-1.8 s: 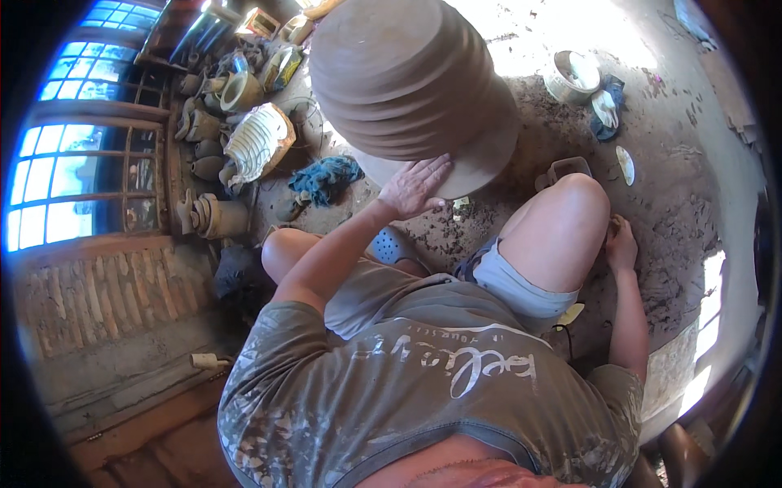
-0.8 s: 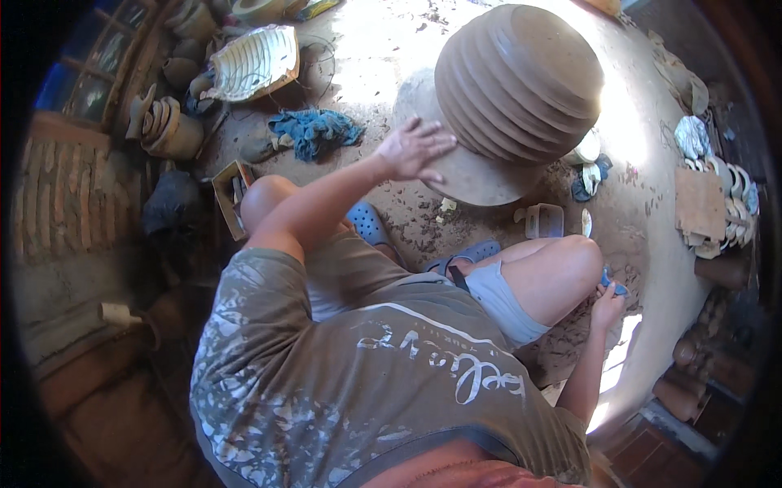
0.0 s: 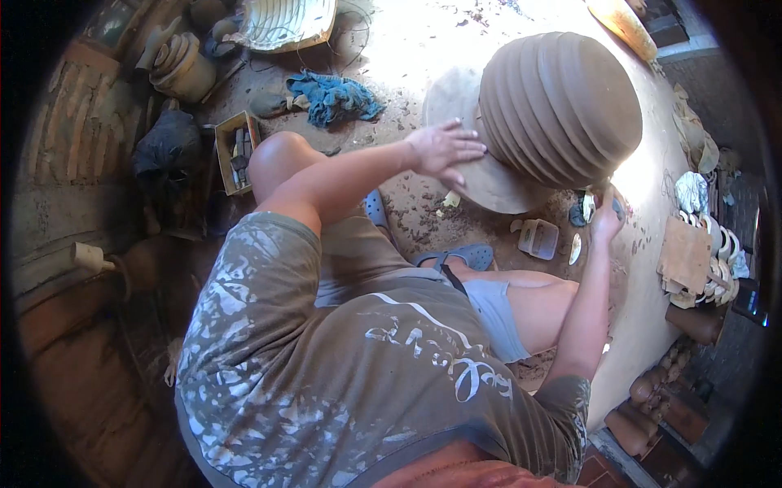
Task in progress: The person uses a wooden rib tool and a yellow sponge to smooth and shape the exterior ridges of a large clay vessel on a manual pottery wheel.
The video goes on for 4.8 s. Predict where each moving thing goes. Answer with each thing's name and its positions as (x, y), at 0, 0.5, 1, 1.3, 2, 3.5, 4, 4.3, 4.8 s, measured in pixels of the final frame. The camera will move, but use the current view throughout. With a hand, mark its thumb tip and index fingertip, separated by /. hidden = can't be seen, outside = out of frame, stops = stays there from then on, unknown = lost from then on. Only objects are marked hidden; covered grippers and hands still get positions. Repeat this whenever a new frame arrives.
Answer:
large ridged clay vessel: (558, 110) (554, 106) (540, 113) (536, 120) (549, 118) (552, 120) (547, 109) (544, 101) (548, 101)
round pottery wheel: (489, 156) (491, 158) (484, 165) (480, 171) (476, 164) (464, 160) (476, 163) (469, 151) (478, 149)
blue-handled paintbrush: (613, 205) (606, 179) hidden hidden hidden hidden (585, 211) (638, 292) (578, 385)
left hand: (463, 190)/(483, 153) (458, 145)/(467, 109) (485, 147)/(489, 109) (486, 138)/(489, 110) (479, 153)/(491, 109) (439, 86)/(450, 99) (439, 90)/(444, 90) (437, 158)/(430, 159) (450, 168)/(445, 176)
right hand: (610, 188)/(607, 184) (620, 167)/(614, 164) (550, 145)/(549, 134) (547, 144)/(547, 133) (546, 145)/(545, 134) (527, 184)/(530, 184) (584, 207)/(581, 215) (651, 304)/(642, 294) (583, 393)/(581, 387)

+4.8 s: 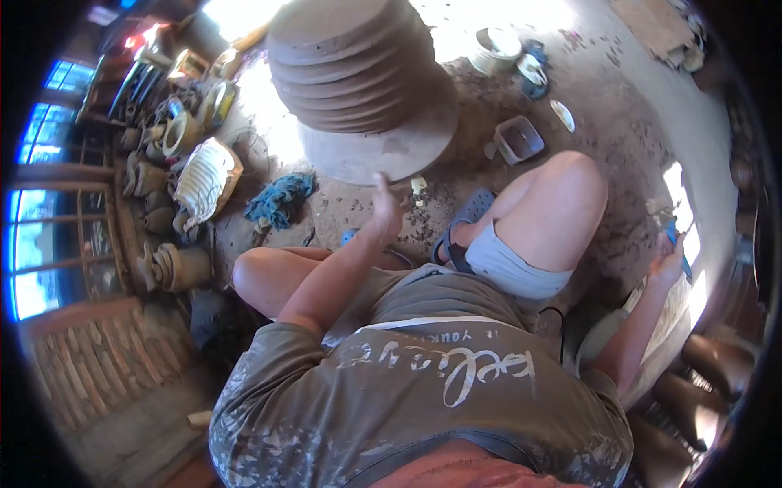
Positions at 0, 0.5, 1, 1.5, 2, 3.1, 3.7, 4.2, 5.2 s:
large ridged clay vessel: (351, 61) (346, 68) (346, 68) (346, 68) (356, 53) (356, 56) (374, 53) (358, 56) (354, 56)
blue-handled paintbrush: (671, 232) (634, 325) (624, 332) (658, 315) (521, 18) (447, 3) (486, 39) (468, 69) (459, 105)
left hand: (376, 172)/(390, 177) (405, 181)/(424, 195) (401, 178)/(417, 192) (410, 186)/(425, 199) (401, 175)/(421, 185) (348, 168)/(357, 174) (389, 176)/(400, 186) (361, 172)/(385, 180) (297, 152)/(328, 148)
right hand: (682, 235)/(676, 231) (634, 319)/(631, 336) (617, 335)/(621, 351) (658, 304)/(657, 316) (521, 20)/(516, 8) (443, 3)/outside (476, 39)/(478, 30) (461, 69)/(459, 56) (447, 103)/(453, 88)

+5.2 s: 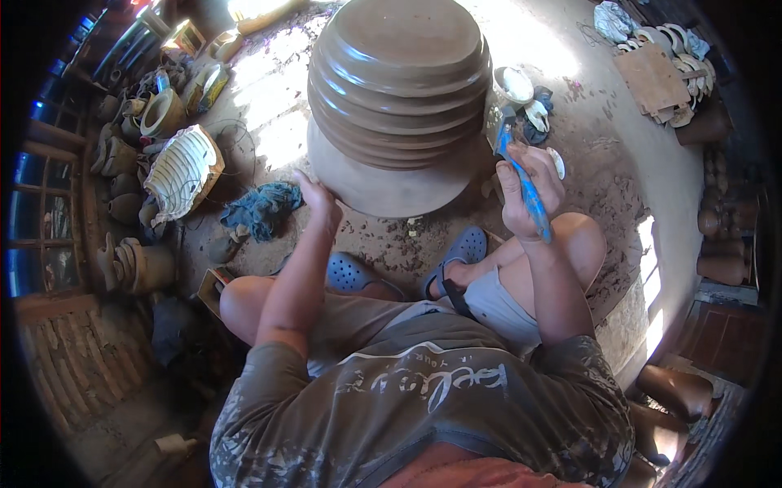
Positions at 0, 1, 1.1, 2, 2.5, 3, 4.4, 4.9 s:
large ridged clay vessel: (398, 79) (383, 91) (384, 89) (380, 92) (383, 89) (384, 98) (416, 76) (423, 75)
blue-handled paintbrush: (514, 168) (499, 179) (498, 180) (478, 188) (475, 191) (477, 191) (583, 96) (533, 46)
left hand: (298, 166)/(327, 165) (303, 181)/(319, 179) (347, 198)/(359, 196) (323, 187)/(340, 179) (342, 194)/(350, 188) (358, 202)/(369, 199) (345, 192)/(348, 198) (382, 198)/(375, 204)
right hand: (502, 163)/(513, 151) (484, 179)/(498, 165) (486, 181)/(499, 166) (457, 196)/(469, 188) (453, 202)/(466, 192) (453, 202)/(467, 191) (572, 95)/(571, 84) (532, 51)/(524, 44)

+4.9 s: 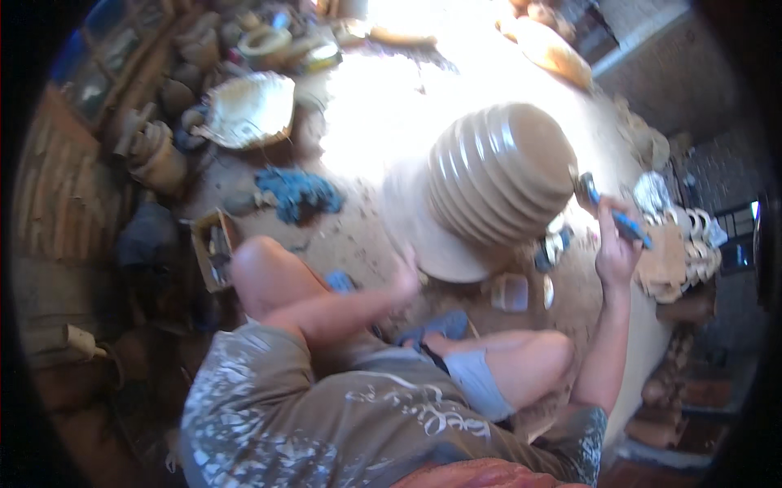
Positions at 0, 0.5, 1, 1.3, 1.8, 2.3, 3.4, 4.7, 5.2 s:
large ridged clay vessel: (502, 173) (512, 178) (513, 176) (497, 179) (505, 172) (503, 176) (509, 176) (502, 169) (514, 186)
round pottery wheel: (440, 232) (448, 219) (452, 220) (437, 223) (440, 223) (434, 225) (437, 225) (425, 221) (467, 216)
blue-handled paintbrush: (606, 207) (596, 191) (592, 182) (575, 177) (585, 187) (583, 186) (551, 271) (525, 282) (522, 364)
left hand: (414, 247)/(399, 248) (428, 249)/(425, 259) (448, 268)/(443, 283) (410, 234)/(414, 242) (426, 263)/(421, 274) (429, 261)/(420, 274) (375, 186)/(392, 191) (386, 212)/(366, 192) (389, 223)/(357, 181)
right hand: (604, 210)/(602, 203) (595, 195)/(596, 195) (590, 186)/(592, 183) (574, 180)/(572, 176) (580, 185)/(584, 184) (575, 187)/(580, 187) (552, 269)/(553, 264) (536, 294)/(531, 288) (532, 366)/(528, 365)

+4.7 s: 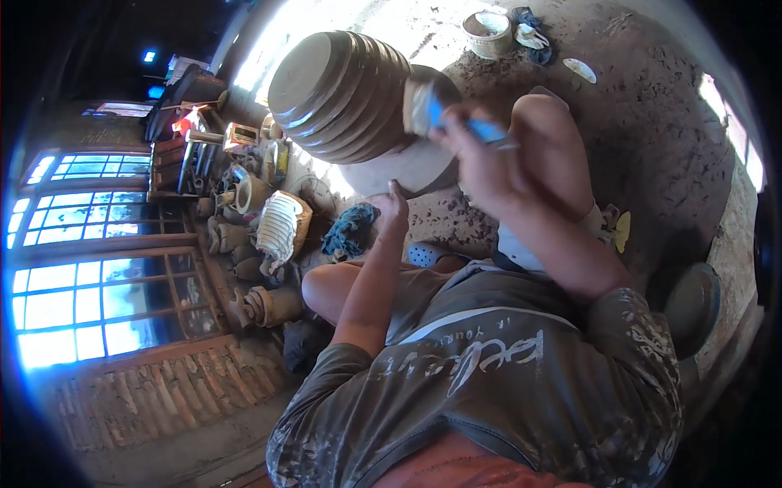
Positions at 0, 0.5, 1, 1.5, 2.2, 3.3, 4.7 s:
round pottery wheel: (406, 159) (428, 116) stops
blue-handled paintbrush: (447, 118) (631, 158) (617, 183) (617, 183) (617, 183) hidden hidden
small pale yellow sponge: hidden hidden hidden hidden hidden (580, 143) (553, 105)
left hand: (390, 182)/(369, 187) (400, 185)/(358, 188) (373, 203)/(358, 186) (366, 209)/(340, 188) (389, 190)/(352, 184) (407, 198)/(362, 195) (383, 194)/(380, 203)
right hand: (452, 117)/(447, 118) (638, 151)/(636, 154) (581, 251)/(585, 244) (560, 293)/(564, 281) (578, 281)/(573, 267) (576, 150)/(569, 151) (554, 103)/(558, 107)

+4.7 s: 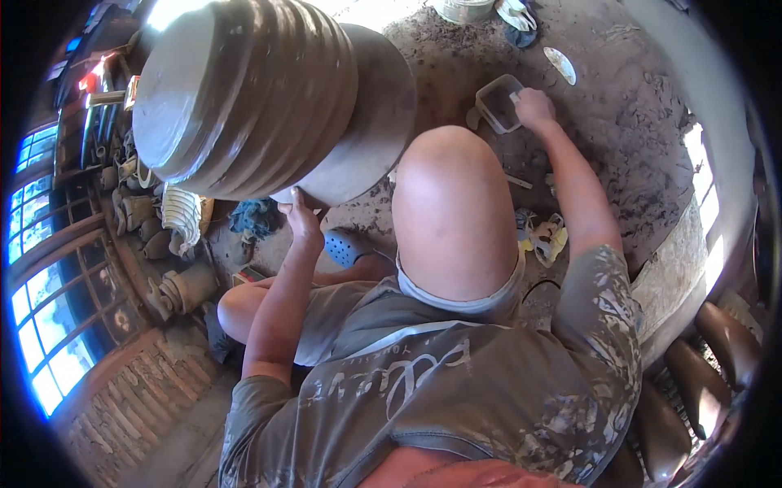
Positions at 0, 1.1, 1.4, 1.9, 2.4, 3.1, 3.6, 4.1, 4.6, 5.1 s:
large ridged clay vessel: (244, 100) (251, 93) (263, 75) (253, 87) (268, 69) (293, 59) (259, 86) (275, 71) (262, 88) (249, 97)
round pottery wheel: (354, 128) (345, 146) (336, 144) (326, 148) (336, 138) (338, 137) (321, 155) (326, 149) (318, 158) (312, 166)
small pale yellow sponge: (516, 98) (514, 34) outside (174, 99) (159, 64) (165, 85) (159, 113) (165, 112) (171, 134) (164, 140)
left hand: (294, 186)/(291, 190) (274, 182)/(287, 176) (329, 180)/(348, 175) (291, 177)/(313, 170) (308, 174)/(325, 160) (275, 154)/(302, 141) (261, 173)/(285, 161) (259, 170)/(286, 155) (265, 177)/(291, 164) (263, 181)/(288, 168)
right hand: (519, 97)/(521, 100) (520, 33)/(511, 28) outside (183, 88)/(177, 94) (161, 64)/(164, 56) (171, 78)/(169, 79) (160, 98)/(156, 102) (170, 90)/(162, 101) (172, 111)/(165, 129) (163, 120)/(160, 134)

